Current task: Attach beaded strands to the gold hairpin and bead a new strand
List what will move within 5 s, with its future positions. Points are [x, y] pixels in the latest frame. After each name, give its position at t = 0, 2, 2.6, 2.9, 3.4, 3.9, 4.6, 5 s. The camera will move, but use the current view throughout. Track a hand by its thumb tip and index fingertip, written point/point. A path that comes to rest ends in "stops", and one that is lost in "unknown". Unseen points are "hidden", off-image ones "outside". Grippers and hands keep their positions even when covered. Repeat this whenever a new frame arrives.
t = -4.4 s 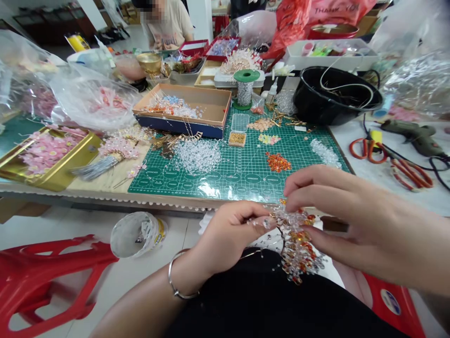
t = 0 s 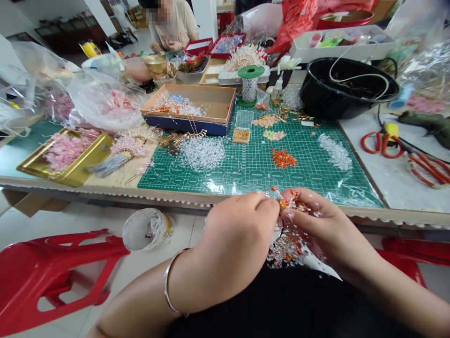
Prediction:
gold hairpin with orange and clear beads: [288, 230] [283, 155] [293, 159] [292, 172] [284, 169] [289, 170] [285, 182] [282, 190]
left hand: [264, 213]/[266, 221] [279, 182]/[281, 186] [276, 209]/[270, 211] [301, 204]/[296, 208] [278, 193]/[275, 197] [296, 226]/[294, 223] [292, 224]/[298, 220] [283, 224]/[294, 220]

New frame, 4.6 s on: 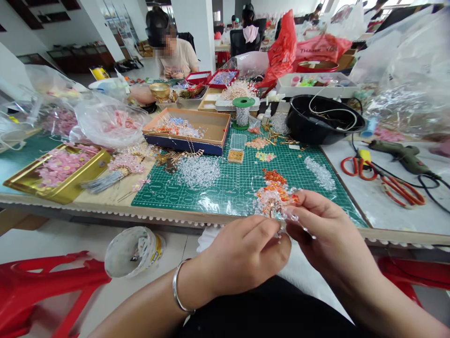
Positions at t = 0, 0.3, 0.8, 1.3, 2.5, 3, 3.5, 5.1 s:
gold hairpin with orange and clear beads: [274, 204] [272, 211] [279, 285] [284, 187] [269, 228] [246, 279] [260, 225] [276, 253]
left hand: [282, 244]/[287, 240] [274, 245]/[284, 240] [279, 236]/[278, 244] [270, 225]/[269, 229] [256, 291]/[303, 287] [254, 230]/[277, 220] [224, 206]/[231, 202] [284, 241]/[268, 226]
right hand: [282, 206]/[292, 215] [274, 209]/[277, 215] [272, 232]/[285, 239] [289, 205]/[298, 217] [285, 227]/[284, 229] [274, 282]/[289, 298] [291, 227]/[303, 243] [282, 236]/[283, 251]

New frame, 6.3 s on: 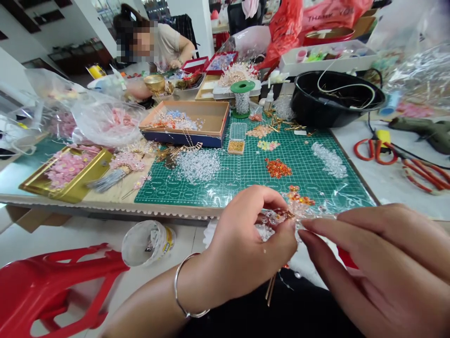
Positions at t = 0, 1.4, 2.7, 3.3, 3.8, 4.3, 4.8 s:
gold hairpin with orange and clear beads: [288, 221] [301, 90] [336, 176] [335, 200] [308, 182] [302, 178] [299, 177]
left hand: [289, 222]/[288, 212] [293, 66]/[284, 71] [316, 167]/[305, 169] [319, 218]/[317, 236] [304, 194]/[302, 213] [297, 192]/[298, 212] [291, 193]/[285, 214]

